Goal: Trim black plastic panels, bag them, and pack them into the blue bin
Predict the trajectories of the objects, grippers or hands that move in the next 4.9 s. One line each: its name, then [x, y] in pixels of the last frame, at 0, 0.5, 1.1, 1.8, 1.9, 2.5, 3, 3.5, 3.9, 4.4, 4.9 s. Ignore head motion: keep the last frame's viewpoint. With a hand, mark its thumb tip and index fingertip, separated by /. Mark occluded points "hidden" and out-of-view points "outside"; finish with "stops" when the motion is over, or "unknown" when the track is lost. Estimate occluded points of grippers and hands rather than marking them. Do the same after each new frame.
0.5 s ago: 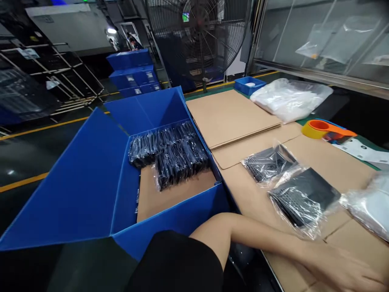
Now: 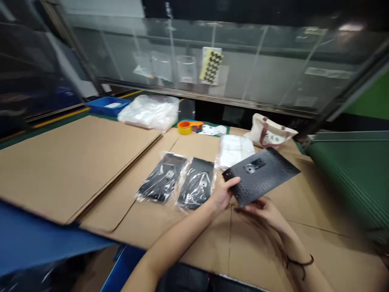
black perforated plastic panel: [261, 176] [256, 187] [262, 181] [264, 180] [261, 179] [258, 183] [261, 182] [260, 182] [259, 182] [256, 183] [289, 170]
left hand: [242, 179]/[238, 169] [236, 176]/[236, 172] [239, 190]/[229, 165] [237, 185]/[229, 164] [233, 181]/[229, 163] [233, 183]/[222, 163] [237, 184]/[226, 165] [235, 183]/[222, 164] [237, 187]/[222, 164] [235, 185]/[224, 163] [243, 164]/[251, 157]
right hand: [248, 206]/[246, 199] [279, 186]/[271, 185] [292, 189]/[279, 186] [302, 191]/[280, 186] [295, 190]/[277, 187] [283, 191]/[296, 179] [280, 190]/[306, 178] [279, 190]/[303, 180] [280, 189]/[299, 177] [273, 191]/[268, 185] [294, 181]/[290, 185]

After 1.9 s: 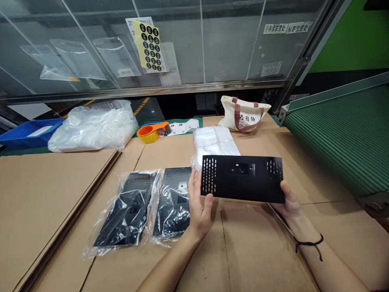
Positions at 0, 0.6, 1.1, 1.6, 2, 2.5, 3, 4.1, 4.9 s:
black perforated plastic panel: [243, 178] [240, 187] [243, 182] [243, 183] [241, 184] [239, 184] [270, 155] [267, 157] [262, 157]
left hand: [211, 194]/[201, 172] [211, 197]/[194, 172] [217, 194]/[200, 172] [214, 193]/[195, 173] [217, 200]/[194, 174] [215, 195]/[195, 173] [217, 170]/[223, 158] [209, 161]/[213, 162] [215, 155]/[212, 159]
right hand: [281, 180]/[262, 179] [269, 186]/[280, 169] [265, 186]/[290, 166] [265, 185]/[287, 167] [265, 182]/[282, 164] [259, 184]/[253, 179] [278, 167]/[274, 170] [279, 169]/[271, 164] [273, 172]/[267, 167]

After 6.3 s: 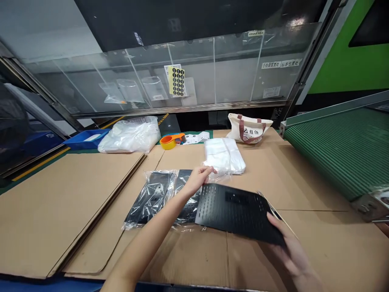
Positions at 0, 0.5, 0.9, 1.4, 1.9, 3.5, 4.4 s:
black perforated plastic panel: [238, 212] [246, 212] [231, 213] [252, 195] [222, 204] [182, 184] [149, 198]
clear plastic bag: [218, 170] [217, 180] [219, 192] [252, 193] [222, 204] [182, 185] [149, 198]
left hand: [214, 166]/[215, 174] [227, 186]/[229, 182] [240, 203]/[243, 193] [258, 248]/[267, 228] [212, 209]/[222, 204] [171, 184]/[174, 182] [143, 185]/[140, 182]
right hand: [267, 212]/[264, 211] [253, 239]/[252, 236] [240, 236]/[240, 235] [253, 231]/[252, 231] [247, 236]/[235, 222] [250, 231]/[252, 233] [240, 235]/[238, 235]

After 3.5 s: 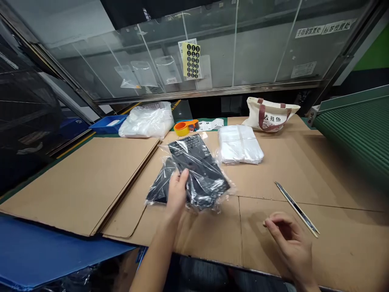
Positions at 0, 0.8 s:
black perforated plastic panel: [198, 169] [166, 180]
clear plastic bag: [198, 170] [166, 180]
left hand: [188, 168]/[190, 166] [160, 168]/[157, 165]
right hand: [268, 220]/[270, 223] [255, 222]/[252, 222]

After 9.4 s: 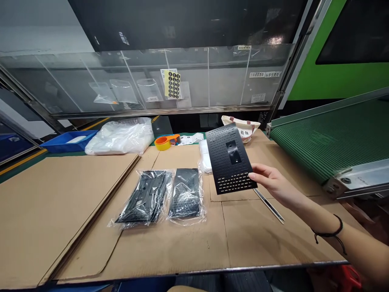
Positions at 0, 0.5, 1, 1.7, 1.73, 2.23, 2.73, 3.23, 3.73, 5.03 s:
black perforated plastic panel: [230, 159] [229, 166] [231, 169] [215, 215] [215, 217] [216, 220] [216, 220] [215, 222] [222, 225] [233, 174]
metal utility knife: [269, 206] [269, 206] [269, 206] [263, 199] [263, 200] [239, 196] [232, 186] [232, 183] [251, 182] [258, 200]
right hand: [248, 173]/[239, 170] [251, 184]/[240, 179] [254, 188]/[247, 190] [261, 202]/[265, 198] [261, 201]/[265, 200] [243, 199]/[232, 190] [238, 188]/[229, 182] [236, 187]/[226, 181] [249, 188]/[246, 182] [259, 170]/[249, 172]

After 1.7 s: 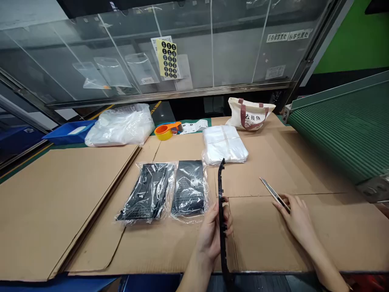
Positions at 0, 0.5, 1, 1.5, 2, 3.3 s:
black perforated plastic panel: [222, 219] [223, 219] [223, 220] [221, 222] [230, 227] [243, 168]
metal utility knife: [275, 195] [251, 198] [242, 185] [242, 182] [264, 177] [271, 198]
left hand: [221, 201]/[226, 201] [221, 205]/[226, 206] [220, 205]/[226, 207] [221, 206]/[226, 207] [224, 208]/[227, 207] [227, 185]/[206, 163]
right hand: [275, 199]/[277, 195] [256, 202]/[243, 190] [250, 188]/[238, 180] [248, 188]/[234, 179] [262, 184]/[257, 176] [274, 163]/[261, 165]

